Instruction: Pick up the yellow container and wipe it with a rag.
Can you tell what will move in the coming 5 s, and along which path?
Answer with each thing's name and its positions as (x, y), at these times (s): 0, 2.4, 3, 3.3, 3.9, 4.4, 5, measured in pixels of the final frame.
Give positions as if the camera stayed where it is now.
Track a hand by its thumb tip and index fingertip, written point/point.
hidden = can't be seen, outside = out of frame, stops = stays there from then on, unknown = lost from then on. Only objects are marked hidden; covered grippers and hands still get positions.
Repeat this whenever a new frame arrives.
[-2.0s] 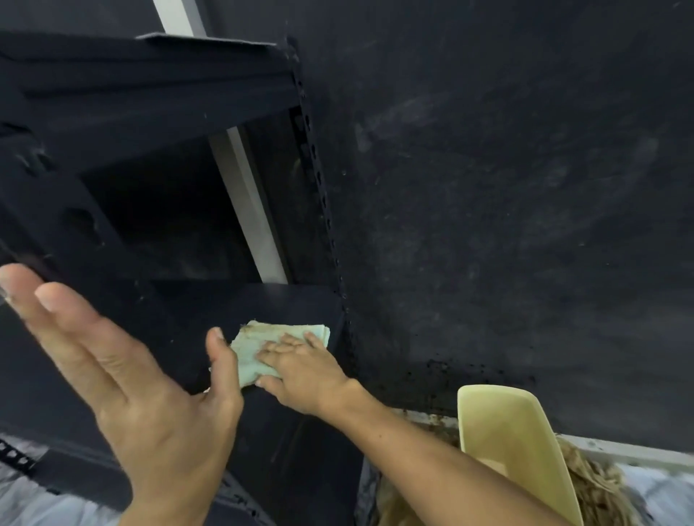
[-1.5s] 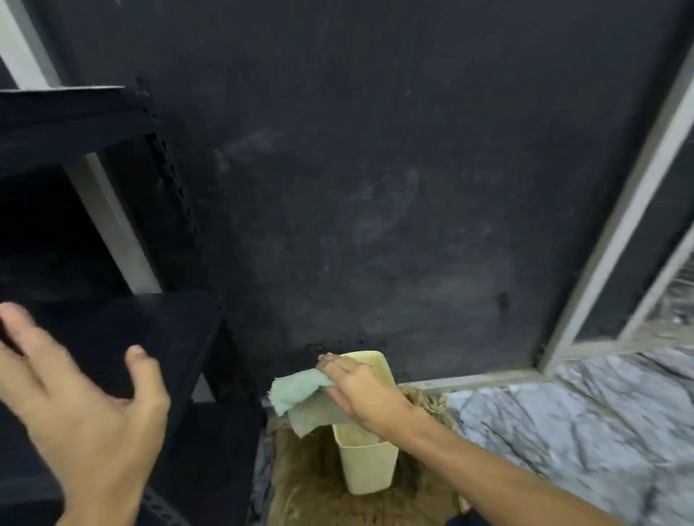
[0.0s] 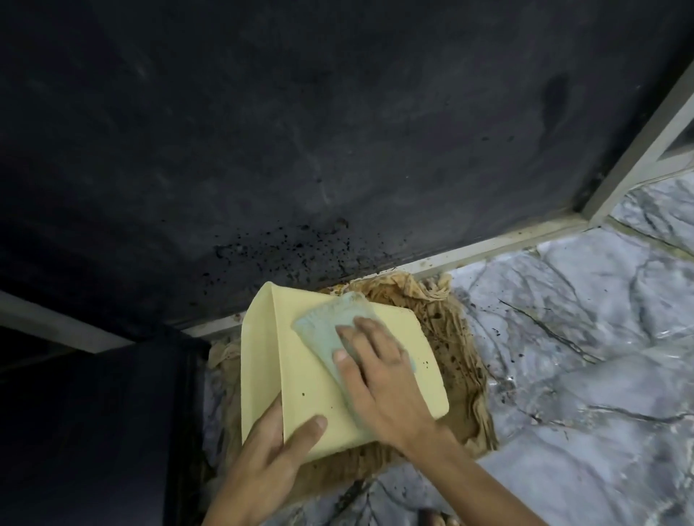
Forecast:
light green rag: (345, 343) (344, 323) (394, 332) (376, 335) (348, 330) (371, 330) (384, 328)
yellow plastic container: (336, 371) (332, 380) (336, 360) (330, 362) (328, 359) (326, 361) (325, 372)
left hand: (331, 413)/(323, 372) (324, 439)/(324, 403) (288, 320)/(288, 324) (287, 367)/(288, 353) (284, 378)/(290, 361) (285, 383)/(284, 360) (288, 415)/(285, 378)
right hand: (340, 352)/(336, 327) (328, 334)/(326, 297) (395, 338)/(390, 309) (368, 337)/(361, 310) (327, 319)/(325, 286) (350, 327)/(356, 291) (375, 319)/(375, 292)

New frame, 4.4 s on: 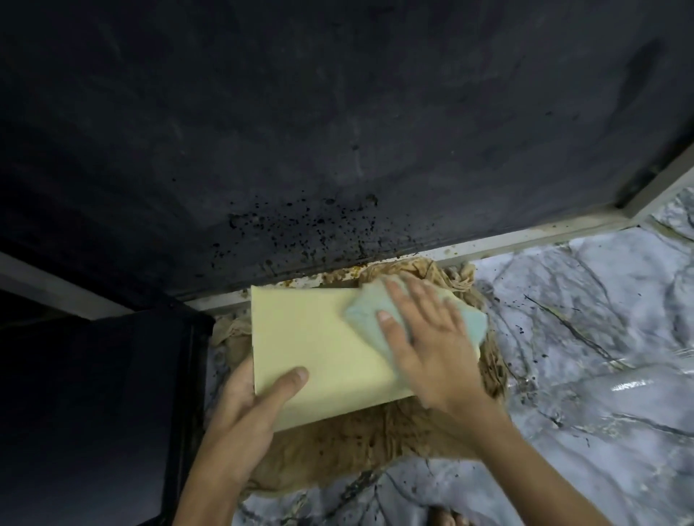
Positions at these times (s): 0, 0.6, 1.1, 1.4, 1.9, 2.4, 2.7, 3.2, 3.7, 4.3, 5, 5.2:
light green rag: (410, 323) (422, 322) (443, 344) (373, 355) (324, 319) (309, 317) (397, 298) (429, 323) (433, 342) (377, 318) (398, 299) (294, 310)
yellow plastic container: (352, 352) (348, 363) (362, 347) (362, 345) (363, 344) (355, 344) (346, 341) (353, 344) (346, 362) (341, 329) (324, 329) (324, 334)
left hand: (311, 376)/(307, 348) (315, 413)/(306, 367) (293, 327)/(291, 330) (321, 360)/(319, 347) (322, 374)/(318, 331) (333, 391)/(321, 343) (339, 383)/(332, 369) (372, 377)/(359, 360) (293, 261)/(285, 279) (301, 358)/(307, 353) (290, 351)/(289, 338) (292, 361)/(293, 336)
right hand: (384, 318)/(390, 277) (411, 310)/(408, 280) (445, 347)/(435, 321) (357, 358)/(347, 324) (307, 324)/(305, 280) (298, 322)/(298, 277) (376, 282)/(382, 262) (425, 303)/(424, 281) (441, 332)/(435, 306) (361, 314)/(358, 271) (385, 290)/(384, 256) (258, 326)/(239, 287)

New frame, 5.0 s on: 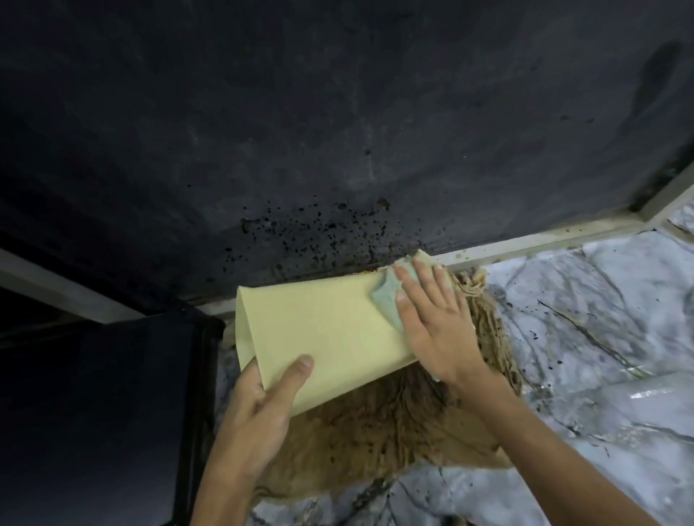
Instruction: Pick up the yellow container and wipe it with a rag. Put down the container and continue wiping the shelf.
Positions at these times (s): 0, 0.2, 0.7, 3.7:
light green rag: (412, 304) (309, 315) (430, 298) outside
yellow plastic container: (342, 334) (342, 339) (328, 338) hidden
right hand: (399, 294)/(397, 260) (273, 331)/(254, 291) (428, 267)/(416, 261) unknown

